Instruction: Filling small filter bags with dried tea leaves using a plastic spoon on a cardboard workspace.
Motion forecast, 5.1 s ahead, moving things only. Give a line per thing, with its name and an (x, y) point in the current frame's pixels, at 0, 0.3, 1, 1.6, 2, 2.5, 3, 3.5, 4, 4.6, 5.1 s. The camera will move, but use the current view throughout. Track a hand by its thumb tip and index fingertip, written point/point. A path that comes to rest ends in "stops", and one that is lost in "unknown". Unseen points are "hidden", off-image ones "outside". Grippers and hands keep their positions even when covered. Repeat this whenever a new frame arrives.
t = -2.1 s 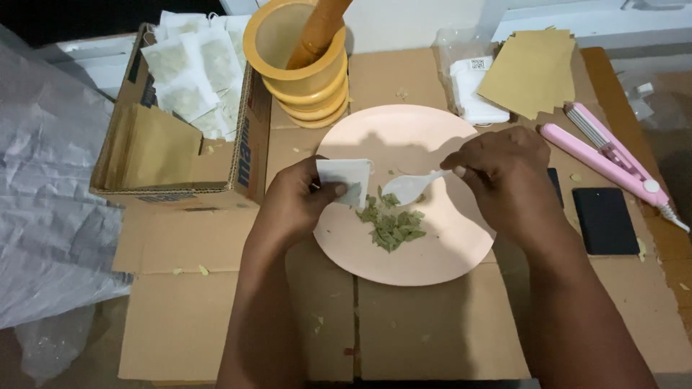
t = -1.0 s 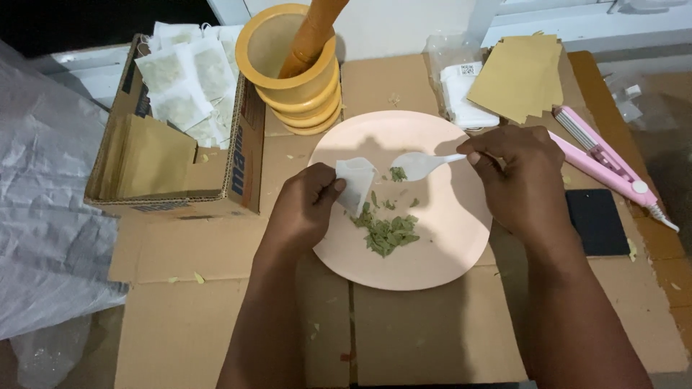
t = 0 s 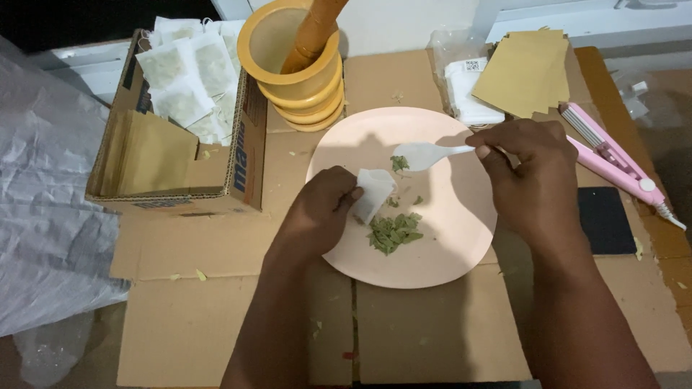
white filter tea bag: (373, 193) (382, 197) (384, 197) (384, 198) (385, 198) (385, 200) (386, 200) (366, 168) (401, 183) (498, 146) (550, 178)
white plastic spoon: (446, 152) (441, 154) (439, 154) (437, 158) (436, 159) (434, 160) (433, 163) (428, 171) (422, 177) (415, 185) (415, 185)
left hand: (355, 191)/(339, 204) (364, 192)/(355, 208) (367, 194)/(358, 209) (367, 194)/(357, 210) (368, 196)/(358, 211) (369, 195)/(360, 211) (368, 196)/(359, 213) (347, 168)/(349, 190) (396, 183)/(402, 173) (378, 182)/(379, 158) (365, 174)/(364, 148)
right hand: (480, 146)/(472, 143) (474, 146)/(466, 145) (472, 148)/(464, 146) (470, 152)/(462, 149) (468, 152)/(460, 151) (465, 153)/(458, 150) (466, 156)/(456, 152) (459, 168)/(451, 159) (418, 173)/(415, 166) (533, 125)/(531, 115) (573, 151)/(555, 142)

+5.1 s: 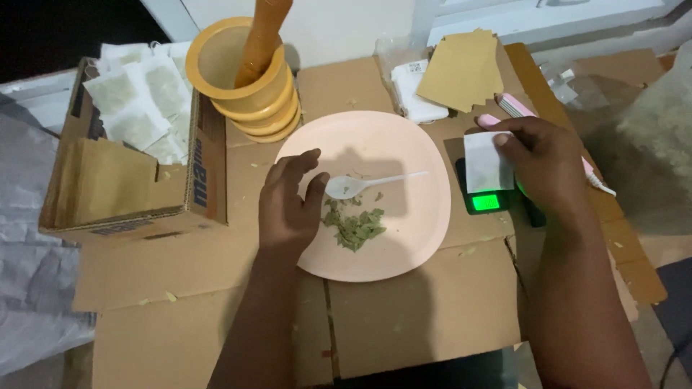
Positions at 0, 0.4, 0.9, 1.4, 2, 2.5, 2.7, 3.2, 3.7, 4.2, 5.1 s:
white filter tea bag: (488, 162) (483, 164) (483, 164) (483, 164) (483, 164) (483, 164) (483, 164) (483, 164) (480, 164) (476, 156) (301, 161)
left hand: (320, 176)/(317, 152) (319, 174)/(315, 153) (307, 170)/(301, 148) (308, 171)/(304, 149) (311, 170)/(306, 149) (312, 170)/(308, 149) (313, 171)/(307, 149) (311, 171)/(307, 149) (317, 174)/(314, 153) (321, 176)/(316, 154) (291, 163)/(286, 155)
right hand: (502, 136)/(487, 130) (501, 137)/(490, 125) (538, 117)/(530, 114) (541, 115)/(535, 108) (543, 118)/(532, 112) (537, 119)/(527, 117) (518, 126)/(518, 117) (494, 127)/(497, 131) (487, 124)/(494, 129) (491, 132)/(490, 117) (378, 182)/(377, 170)

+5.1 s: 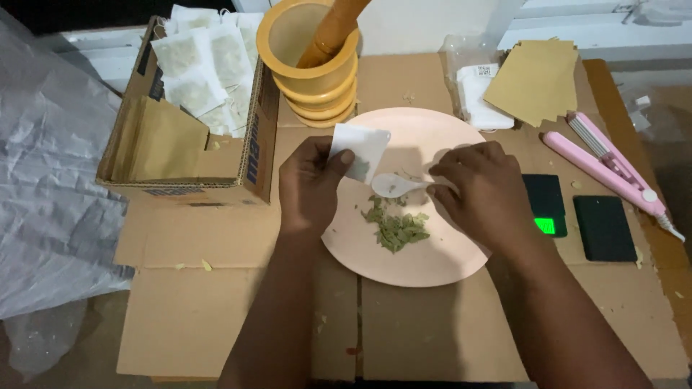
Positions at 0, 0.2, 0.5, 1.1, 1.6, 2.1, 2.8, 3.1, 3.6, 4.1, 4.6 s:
white filter tea bag: (358, 152) (360, 155) (366, 156) (380, 166) (385, 168) (380, 166) (388, 172) (388, 177) (382, 177) (383, 169) (391, 168)
white plastic spoon: (416, 185) (418, 186) (425, 175) (445, 151) (440, 163) (444, 158) (432, 170) (427, 178) (420, 179) (421, 173) (427, 175)
left hand: (349, 153)/(345, 144) (348, 156)/(347, 151) (350, 155)/(350, 155) (358, 172)/(366, 167) (362, 170)/(373, 146) (366, 184)/(360, 131) (361, 172)/(367, 131) (361, 173)/(366, 131) (355, 166)/(359, 127) (359, 165)/(363, 140) (371, 175)/(367, 148)
right hand: (433, 186)/(433, 173) (443, 190)/(436, 183) (450, 179)/(445, 174) (474, 157)/(473, 148) (471, 163)/(460, 163) (472, 167)/(466, 157) (456, 173)/(451, 164) (452, 176)/(443, 167) (443, 183)/(437, 172) (447, 178)/(442, 167) (451, 174)/(442, 165)

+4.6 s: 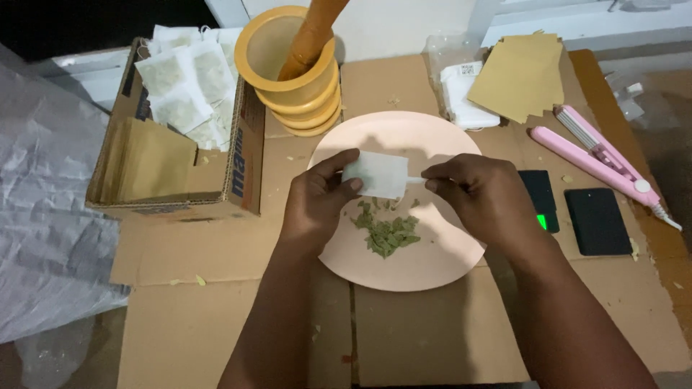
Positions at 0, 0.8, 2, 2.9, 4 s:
white filter tea bag: (377, 174) (375, 167) (382, 170) (350, 151) (411, 167)
white plastic spoon: (412, 179) (413, 171) (416, 175) (422, 161) (408, 196)
left hand: (356, 183)/(352, 155) (340, 165)/(346, 144) (348, 179)/(352, 153) (325, 166)/(322, 137) (387, 181)/(391, 155)
right hand: (435, 178)/(426, 169) (438, 173)/(431, 165) (429, 176)/(425, 166) (449, 168)/(444, 157) (431, 165)/(436, 162)

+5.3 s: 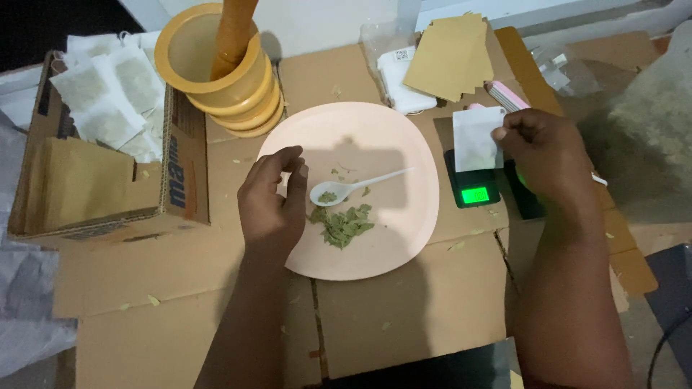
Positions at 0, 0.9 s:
white filter tea bag: (478, 138) (470, 150)
right hand: (499, 132)/(501, 137) (525, 117)/(516, 118)

